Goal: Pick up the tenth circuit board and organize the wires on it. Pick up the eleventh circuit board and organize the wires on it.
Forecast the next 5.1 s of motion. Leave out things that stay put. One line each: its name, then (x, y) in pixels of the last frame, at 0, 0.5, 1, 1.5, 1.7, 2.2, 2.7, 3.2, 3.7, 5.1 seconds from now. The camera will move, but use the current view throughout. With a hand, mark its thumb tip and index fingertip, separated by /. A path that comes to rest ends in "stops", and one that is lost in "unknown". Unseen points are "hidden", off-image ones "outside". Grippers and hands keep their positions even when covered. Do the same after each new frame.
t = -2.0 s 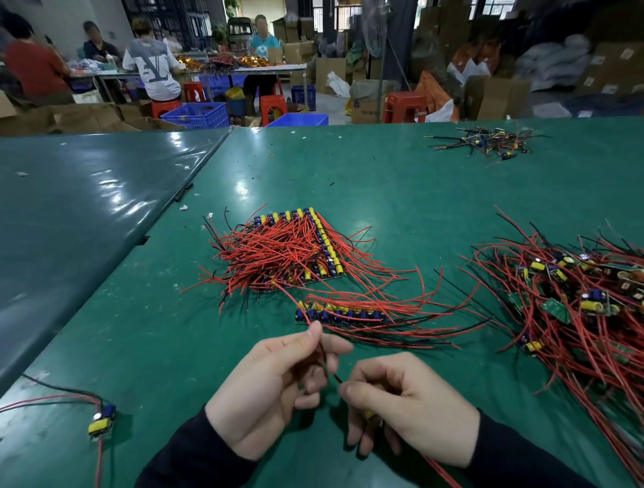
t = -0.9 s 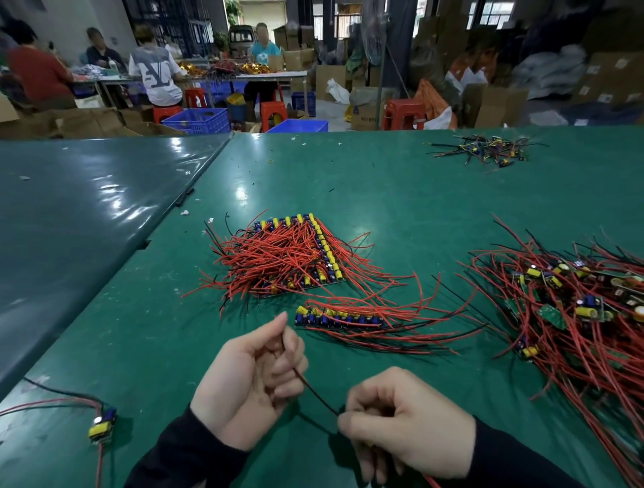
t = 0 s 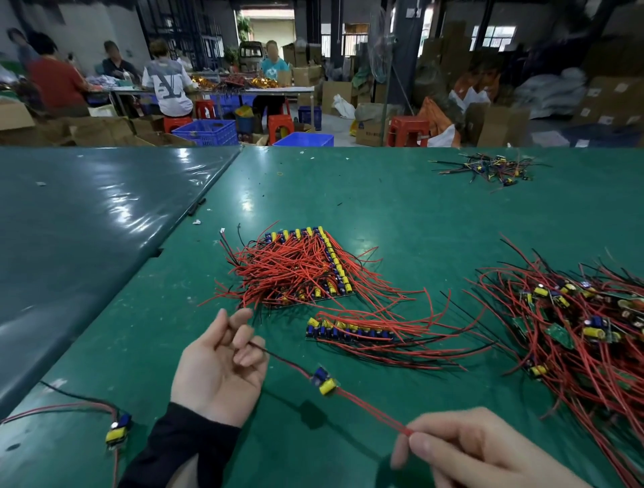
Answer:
strip of joined circuit boards with wires: (350, 332) (350, 332) (350, 332) (340, 336) (337, 344) (353, 345) (358, 360) (363, 368) (393, 350) (403, 344)
small circuit board with red and black wires: (312, 327) (312, 327) (312, 327) (310, 330) (301, 342) (313, 344) (324, 356) (329, 367) (296, 337) hidden

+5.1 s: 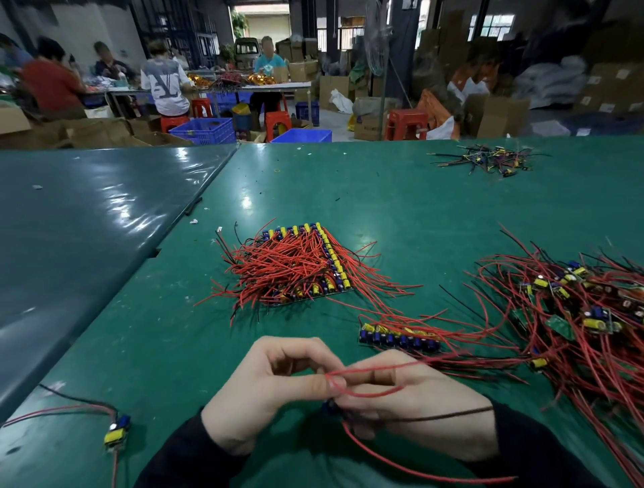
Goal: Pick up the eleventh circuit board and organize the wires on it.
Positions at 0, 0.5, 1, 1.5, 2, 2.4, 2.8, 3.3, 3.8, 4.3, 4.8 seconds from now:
small circuit board with red and black wires: hidden hidden hidden (316, 364) (329, 383) (348, 406) (362, 404) (355, 401) (357, 392) (359, 395) (361, 399)

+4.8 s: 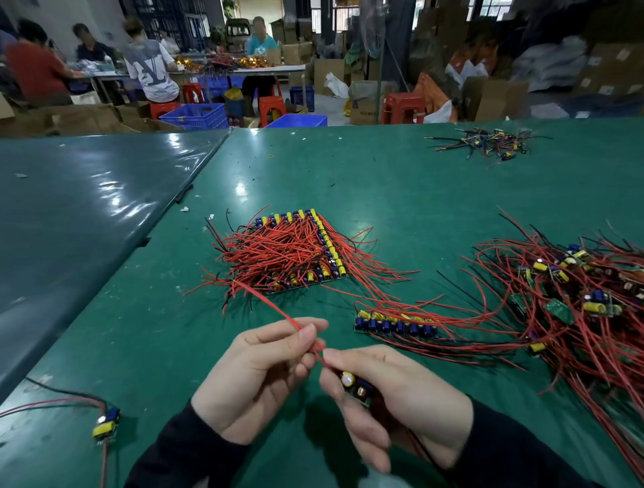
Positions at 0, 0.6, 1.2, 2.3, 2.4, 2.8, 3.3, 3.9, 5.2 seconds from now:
small circuit board with red and black wires: (356, 386) (350, 409) (347, 408) (338, 415) (336, 365) (371, 303) (337, 330) (335, 351) (346, 365)
left hand: (328, 341)/(327, 332) (318, 329)/(334, 336) (293, 308)/(306, 303) (257, 292)/(289, 290) (273, 294)/(326, 318) (273, 304)/(307, 307) (308, 322)/(322, 307) (333, 343)/(332, 331) (331, 338)/(324, 360)
right hand: (313, 355)/(333, 399) (318, 380)/(338, 426) (312, 382)/(339, 426) (307, 388)/(291, 391) (332, 353)/(314, 347) (373, 315)/(374, 299) (329, 359)/(339, 327) (326, 358)/(321, 382) (328, 367)/(343, 390)

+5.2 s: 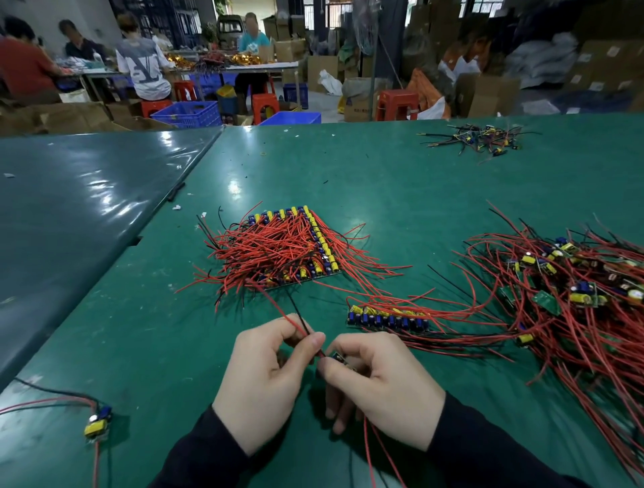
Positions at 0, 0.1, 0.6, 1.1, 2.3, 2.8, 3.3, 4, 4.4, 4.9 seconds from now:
strip of joined circuit boards with wires: (388, 320) (388, 320) (388, 320) (388, 320) (388, 320) (388, 320) (388, 320) (388, 320) (388, 320) (375, 317)
small circuit board with red and black wires: (337, 359) (340, 371) (341, 369) (343, 379) (337, 374) (324, 402) (290, 345) (530, 274) (609, 251) hidden
left hand: (322, 333)/(315, 355) (325, 341)/(311, 365) (321, 348)/(319, 374) (317, 337)/(324, 348) (253, 294)/(272, 303) (253, 290)/(250, 320) (159, 267)/(180, 279) unknown
right hand: (319, 361)/(335, 384) (318, 367)/(334, 387) (318, 363)/(324, 381) (316, 349)/(330, 382) (306, 370)/(319, 387) (279, 401)/(287, 410) (334, 394)/(320, 398) unknown

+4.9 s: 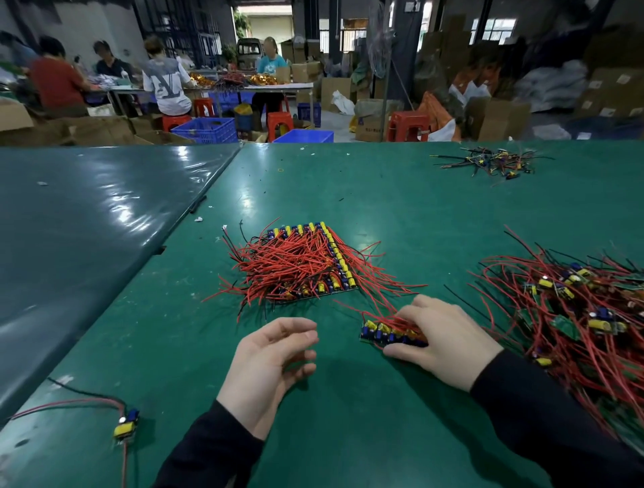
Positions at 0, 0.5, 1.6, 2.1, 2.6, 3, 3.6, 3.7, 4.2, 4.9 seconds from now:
strip of joined circuit boards with wires: (394, 335) (371, 353) (389, 374) (408, 363) (433, 334) stops
small circuit board with red and black wires: (368, 330) (335, 352) (361, 377) (322, 332) (265, 301) (348, 355) (367, 370) (364, 389) (370, 417) (369, 380)
left hand: (316, 338)/(316, 330) (342, 369)/(308, 319) (361, 390)/(360, 378) (323, 346)/(324, 336) (266, 303)/(267, 289) (359, 377)/(347, 345) (369, 371)/(361, 368) (366, 377)/(362, 371) (368, 418)/(390, 396) (361, 385)/(345, 362)
right hand: (377, 345)/(389, 325) (359, 353)/(358, 351) (363, 394)/(367, 381) (374, 375)/(380, 362) (483, 264)/(481, 229) (374, 356)/(352, 358) (353, 377)/(344, 384) (346, 377)/(339, 403) (361, 406)/(340, 441) (358, 379)/(346, 404)

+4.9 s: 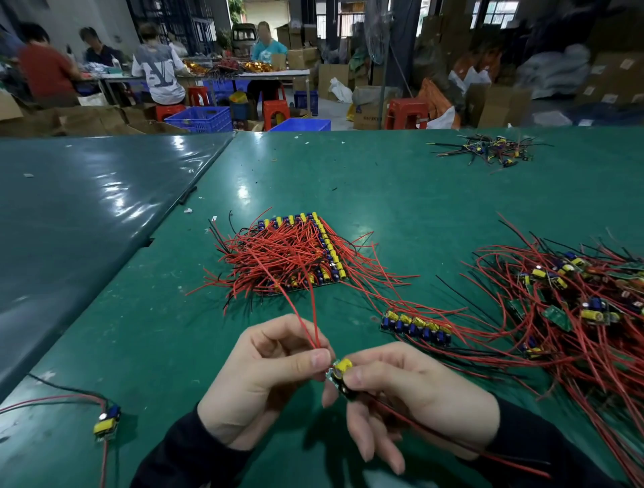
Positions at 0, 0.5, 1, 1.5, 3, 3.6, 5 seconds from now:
small circuit board with red and black wires: (343, 376) (340, 371) (334, 373) (328, 380) (368, 398) (365, 404) (390, 309)
left hand: (337, 381)/(325, 356) (342, 368)/(327, 346) (325, 347)/(324, 338) (321, 348)/(317, 338) (313, 348)/(318, 337) (322, 333)/(328, 332) (250, 313)/(291, 309)
right hand: (339, 373)/(325, 400) (337, 370)/(325, 395) (327, 377)/(324, 400) (324, 393)/(311, 381) (333, 370)/(343, 406) (338, 370)/(349, 408) (379, 319)/(388, 301)

